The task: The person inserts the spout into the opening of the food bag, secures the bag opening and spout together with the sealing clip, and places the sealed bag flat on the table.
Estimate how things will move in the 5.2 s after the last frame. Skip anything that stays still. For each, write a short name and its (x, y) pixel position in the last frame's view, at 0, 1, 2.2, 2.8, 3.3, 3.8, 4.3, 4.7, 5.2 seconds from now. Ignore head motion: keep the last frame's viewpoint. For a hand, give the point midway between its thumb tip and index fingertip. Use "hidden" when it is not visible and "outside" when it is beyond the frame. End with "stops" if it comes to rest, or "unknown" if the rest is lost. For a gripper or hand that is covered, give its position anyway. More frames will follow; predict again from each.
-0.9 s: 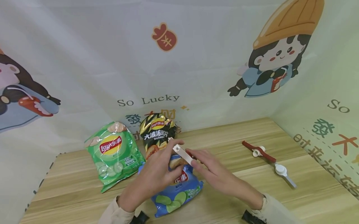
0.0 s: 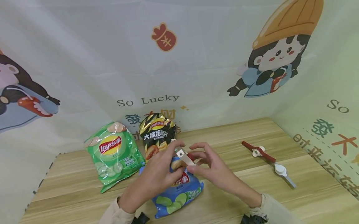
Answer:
blue Lay's chip bag: (177, 187) (178, 188) (178, 187) (173, 188) (173, 188) (174, 188) (170, 189) (169, 190) (173, 188)
white sealing clip: (185, 157) (185, 160) (187, 162) (183, 166) (182, 167) (181, 168) (178, 166) (178, 167) (180, 164)
red capped spout: hidden (194, 160) (197, 159) (189, 162) (190, 162) (189, 164) (187, 164) (187, 164) (192, 167)
left hand: (181, 153) (180, 155) (182, 150) (177, 155) (180, 157) (180, 158) (177, 159) stops
right hand: (185, 154) (182, 159) (182, 159) (184, 157) (183, 160) (184, 160) (183, 160) (182, 161) (180, 164)

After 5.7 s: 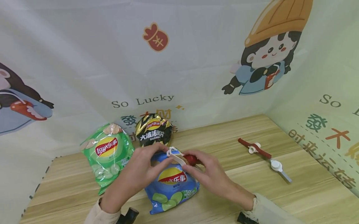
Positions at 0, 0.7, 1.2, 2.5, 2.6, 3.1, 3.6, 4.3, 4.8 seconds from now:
blue Lay's chip bag: (173, 184) (174, 184) (176, 188) (171, 191) (170, 191) (170, 189) (168, 184) (179, 175) (196, 162)
white sealing clip: (178, 159) (179, 157) (183, 163) (179, 166) (179, 166) (178, 163) (173, 160) (192, 154) (211, 143)
red capped spout: (191, 160) (191, 161) (195, 167) (191, 170) (191, 170) (191, 167) (186, 160) (201, 153) (218, 142)
left hand: (169, 154) (174, 152) (178, 159) (175, 164) (175, 164) (174, 160) (165, 150) (151, 163) (172, 151)
right hand: (178, 157) (178, 159) (177, 162) (176, 167) (176, 168) (175, 163) (182, 167) (194, 164) (209, 151)

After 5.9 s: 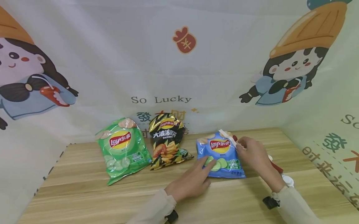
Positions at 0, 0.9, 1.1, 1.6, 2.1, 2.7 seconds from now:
black and yellow Lay's chip bag: (168, 141) (160, 143) (161, 142) (164, 141) (165, 141) (159, 146)
left hand: (207, 164) (155, 141) (153, 141) (157, 146) (156, 142) (154, 145)
right hand: (230, 142) (174, 140) (172, 140) (178, 139) (176, 139) (174, 140)

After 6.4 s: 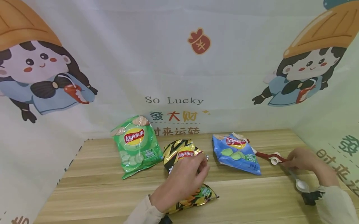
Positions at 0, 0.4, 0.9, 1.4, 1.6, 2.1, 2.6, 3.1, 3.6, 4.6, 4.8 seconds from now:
red sealing clip: hidden (272, 152) (279, 145) (269, 130) (258, 129) (225, 142) (206, 164) (209, 174) (210, 172) (208, 177) (209, 181)
white capped spout: hidden (275, 151) (282, 144) (271, 126) (260, 124) (226, 135) (207, 155) (211, 164) (213, 164) (214, 169) (213, 174)
left hand: (201, 163) (201, 162) (202, 163) (200, 160) (198, 156) (191, 151) (186, 164) (185, 174) (190, 173) (194, 167) (192, 166)

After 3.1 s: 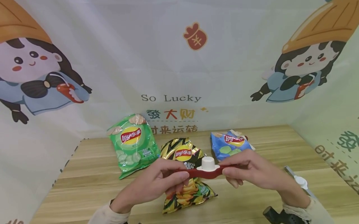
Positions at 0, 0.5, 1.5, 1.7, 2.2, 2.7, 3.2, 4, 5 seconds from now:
red sealing clip: (206, 174) (208, 172) (205, 177) (206, 182) (213, 182) (217, 208) (216, 212) stops
white capped spout: (208, 164) (211, 164) (211, 169) (210, 174) (214, 164) (217, 158) (216, 157) (216, 158) (204, 141)
left hand: (182, 174) (188, 173) (192, 166) (189, 165) (194, 174) (200, 198) (199, 210) (201, 216) (182, 140)
right hand: (216, 170) (208, 162) (203, 167) (203, 169) (207, 162) (210, 155) (208, 153) (207, 154) (196, 137)

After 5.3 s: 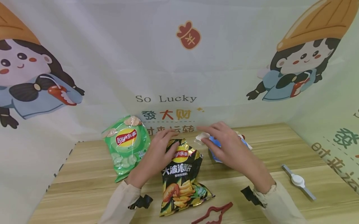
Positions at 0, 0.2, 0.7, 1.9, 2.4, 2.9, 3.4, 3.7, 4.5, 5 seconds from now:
white capped spout: (201, 138) (202, 139) (204, 139) (197, 149) (198, 154) (195, 155) stops
left hand: (175, 137) (174, 136) (173, 138) (172, 143) (174, 147) (184, 155) stops
right hand: (193, 133) (194, 135) (195, 135) (193, 143) (191, 150) (188, 152) (188, 151) (188, 151) (189, 149) (199, 153)

